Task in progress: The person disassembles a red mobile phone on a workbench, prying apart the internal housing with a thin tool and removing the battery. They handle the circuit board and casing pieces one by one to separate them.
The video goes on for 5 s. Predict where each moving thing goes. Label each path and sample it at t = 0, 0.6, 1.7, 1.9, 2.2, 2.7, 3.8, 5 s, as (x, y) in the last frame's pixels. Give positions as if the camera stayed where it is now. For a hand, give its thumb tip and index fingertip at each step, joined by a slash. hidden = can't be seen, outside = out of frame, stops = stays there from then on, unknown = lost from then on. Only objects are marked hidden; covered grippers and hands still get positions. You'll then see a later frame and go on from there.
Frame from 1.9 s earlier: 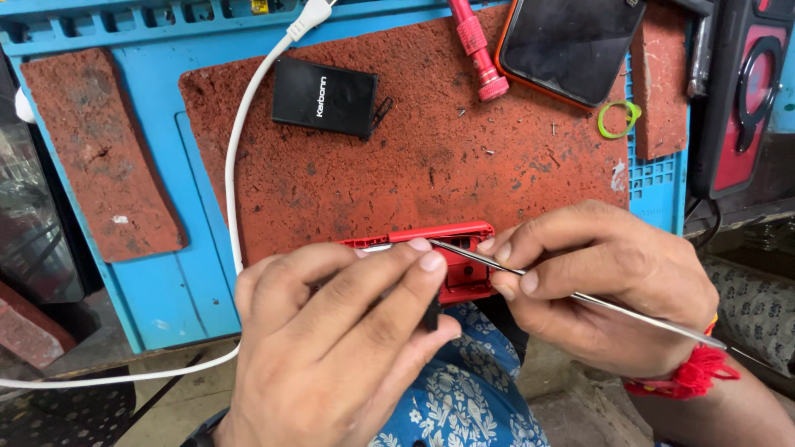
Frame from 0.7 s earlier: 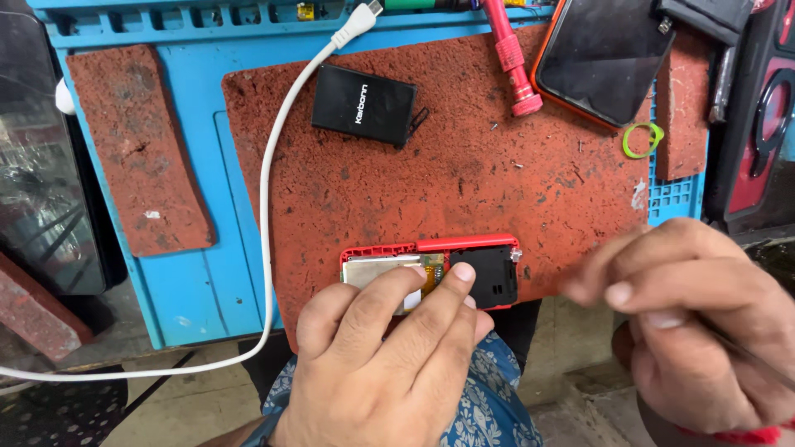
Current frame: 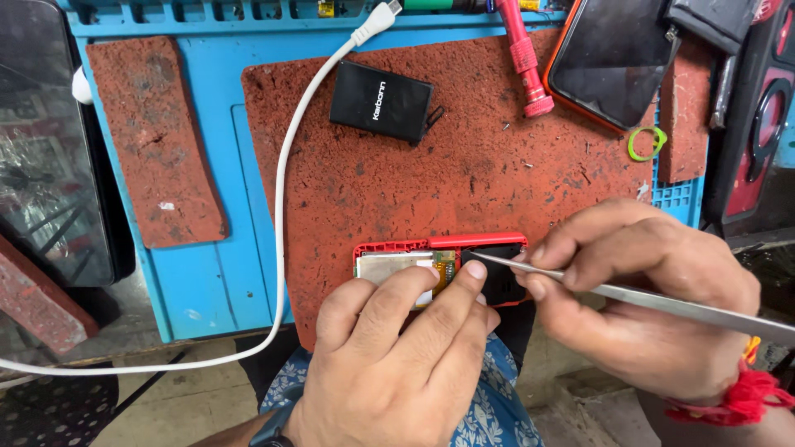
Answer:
metal tweezers: (627, 294) (619, 290) (608, 296) (624, 297) (625, 300) (618, 298) (612, 243) (586, 365)
left hand: (490, 323)/(474, 305) (483, 323)/(470, 306) (478, 330)/(474, 297) (479, 334)/(475, 301) (479, 336)/(478, 299) (478, 337)/(477, 297) (488, 334)/(482, 300) (484, 343)/(477, 309)
right hand: (537, 280)/(579, 278) (519, 274)/(562, 271) (513, 278)/(561, 276) (525, 273)/(576, 277) (516, 271)/(556, 278) (510, 273)/(556, 271) (532, 239)/(575, 239) (542, 308)/(541, 267)

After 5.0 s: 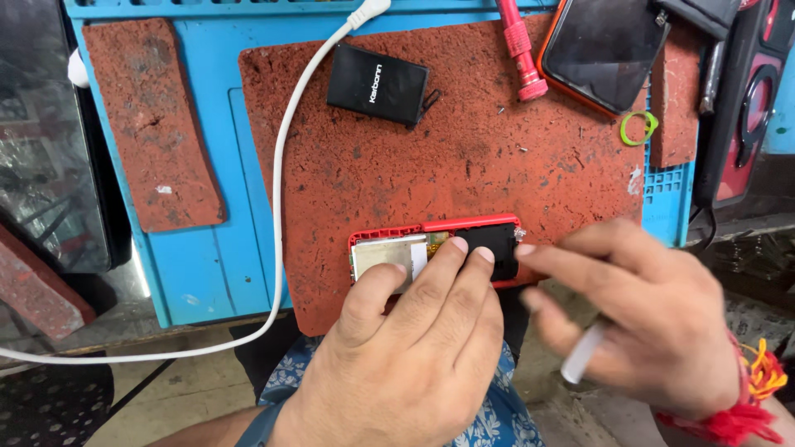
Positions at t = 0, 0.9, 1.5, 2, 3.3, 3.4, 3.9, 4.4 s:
red keypad phone: (436, 255) (439, 250) (440, 250) (438, 253) (435, 260) (436, 263) (448, 261) (459, 256)
metal tweezers: (584, 351) (598, 243) (561, 252) (556, 255) (537, 269) (547, 267) (544, 261) (575, 303)
left hand: (484, 329)/(477, 296) (493, 312)/(502, 254) (497, 312)/(502, 259) (486, 315)/(493, 270) (387, 326)/(402, 248) (387, 324)/(398, 249) (418, 336)/(441, 254) (492, 364)/(537, 275)
right hand: (540, 297)/(539, 256) (545, 249)/(550, 217) (533, 251)/(540, 219) (532, 251)/(537, 219) (544, 255)/(535, 230) (543, 247)/(542, 222) (542, 250)/(536, 223) (539, 287)/(547, 240)

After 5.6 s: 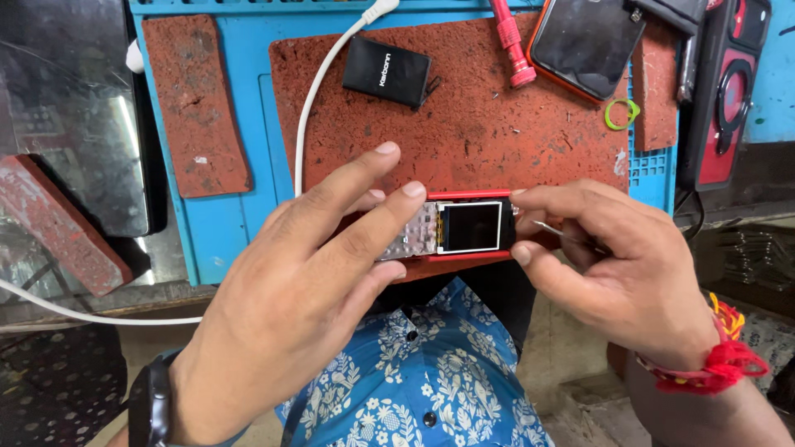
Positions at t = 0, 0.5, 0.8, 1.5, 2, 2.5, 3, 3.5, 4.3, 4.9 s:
red keypad phone: (439, 227) (396, 229) (383, 235) (428, 247) (455, 254) (483, 248) (494, 260) (496, 231) (475, 218) (474, 220)
metal tweezers: (549, 228) (420, 271) (415, 276) (449, 305) (522, 268) (623, 222) (632, 217) (642, 183) (568, 255) (549, 386)
left hand: (394, 279)/(418, 187) (382, 277)/(380, 159) (387, 281)/(370, 156) (401, 256)/(358, 128) (420, 274)/(433, 217) (432, 302)/(449, 243) (450, 327)/(460, 264) (458, 283)/(484, 238) (461, 269)/(479, 218) (454, 267)/(471, 217)
right hand: (525, 249)/(520, 198) (429, 272)/(412, 228) (431, 279)/(404, 224) (430, 292)/(425, 253) (483, 283)/(485, 214) (534, 252)/(534, 180) (548, 257)/(546, 194) (552, 232)/(550, 161) (483, 250)/(565, 151) (488, 316)/(503, 302)

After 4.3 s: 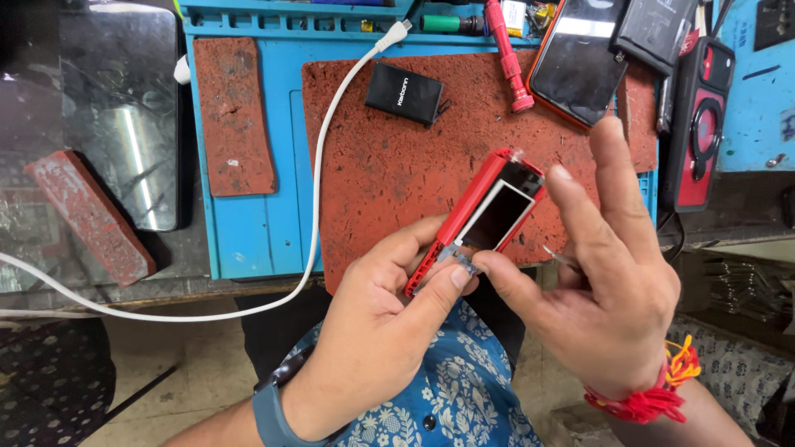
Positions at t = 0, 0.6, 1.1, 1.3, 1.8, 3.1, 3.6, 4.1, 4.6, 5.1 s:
red keypad phone: (478, 226) (476, 229) (492, 254) (491, 263) (487, 243) (458, 207) (455, 211) (450, 207) (450, 205) (447, 201)
metal tweezers: (562, 258) (546, 382) (612, 218) (611, 213) (582, 180) (568, 296) (582, 299) (576, 282) (544, 313) (509, 346)
left hand: (465, 271)/(481, 227) (459, 270)/(474, 226) (464, 300)/(481, 247) (469, 306)/(483, 258) (469, 305)/(485, 230) (448, 258)/(465, 203) (457, 262)/(471, 213) (461, 258)/(471, 211) (465, 253)/(473, 208) (466, 243)/(481, 213)
right hand: (484, 255)/(557, 167) (488, 319)/(503, 304) (526, 255)/(543, 182) (521, 253)/(534, 199) (511, 214)/(515, 158) (486, 309)/(498, 272) (501, 298)/(504, 268) (497, 287)/(504, 265) (494, 279)/(521, 271) (480, 279)/(499, 271)

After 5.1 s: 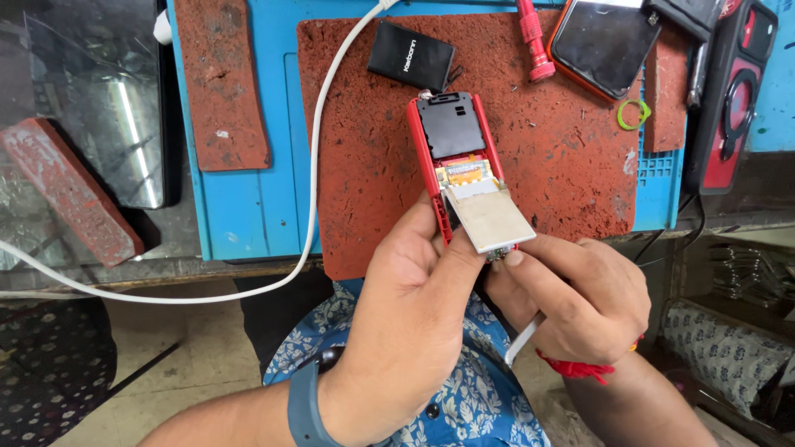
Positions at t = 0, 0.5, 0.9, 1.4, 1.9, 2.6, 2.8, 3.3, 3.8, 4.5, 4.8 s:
red keypad phone: (463, 176) (463, 174) (467, 174) (478, 180) (484, 181) (477, 214) (458, 217) (426, 192) (443, 179) stops
metal tweezers: (525, 335) (523, 333) (542, 320) (604, 281) (643, 120) (750, 164) outside (785, 166) outside (789, 187) (738, 181)
red and black phone case: (734, 97) (734, 97) (734, 97) (734, 97) (734, 97) (734, 97) (734, 97) (753, 95) outside outside outside
left hand: (485, 224)/(501, 190) (474, 219)/(499, 188) (472, 226)/(500, 195) (484, 223)/(512, 206) (483, 233)/(509, 219) (471, 250)/(489, 203) (446, 253)/(461, 204) (412, 228)/(408, 158) (407, 240)/(416, 142) (401, 237)/(407, 138) (402, 238)/(414, 144)
right hand: (495, 262)/(518, 254) (497, 252)/(517, 249) (492, 267)/(528, 247) (539, 229)/(551, 212) (574, 130)/(551, 137) (674, 174)/(673, 162) (771, 162)/outside (720, 149)/(791, 123) outside (769, 157)/outside (713, 159)/(740, 149)

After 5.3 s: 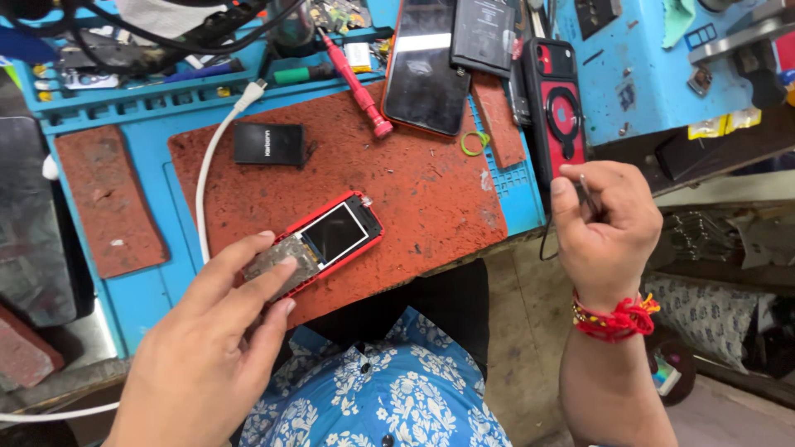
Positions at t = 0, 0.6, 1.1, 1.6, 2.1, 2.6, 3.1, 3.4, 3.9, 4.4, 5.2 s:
red keypad phone: (311, 247) (309, 250) (313, 251) (307, 248) (310, 246) (320, 240) (327, 233) (334, 230) (333, 235) (300, 250) (307, 251)
metal tweezers: (586, 196) (461, 131) (427, 148) (462, 119) (424, 165) (397, 218) (401, 209) (399, 209) (403, 213) (403, 212) (383, 209)
orange-edged smartphone: (427, 68) (427, 68) (426, 56) (459, 9) (432, 43) (429, 57) stops
left hand: (290, 308)/(286, 266) (280, 317)/(287, 272) (277, 324)/(284, 273) (277, 316)/(278, 271) (288, 318)/(279, 268) (353, 294)/(334, 216) (365, 261)/(363, 201) (367, 255)/(367, 211) (362, 266)/(366, 219) (311, 314)/(316, 276) (308, 305)/(304, 269)
right hand: (562, 181)/(569, 176) (442, 151)/(454, 115) (411, 140)/(419, 77) (480, 56)/(472, 45) (423, 127)/(423, 110) (434, 224)/(412, 195) (434, 221)/(410, 188) (430, 217)/(411, 186) (421, 225)/(410, 189) (385, 251)/(369, 218) (422, 218)/(399, 199)

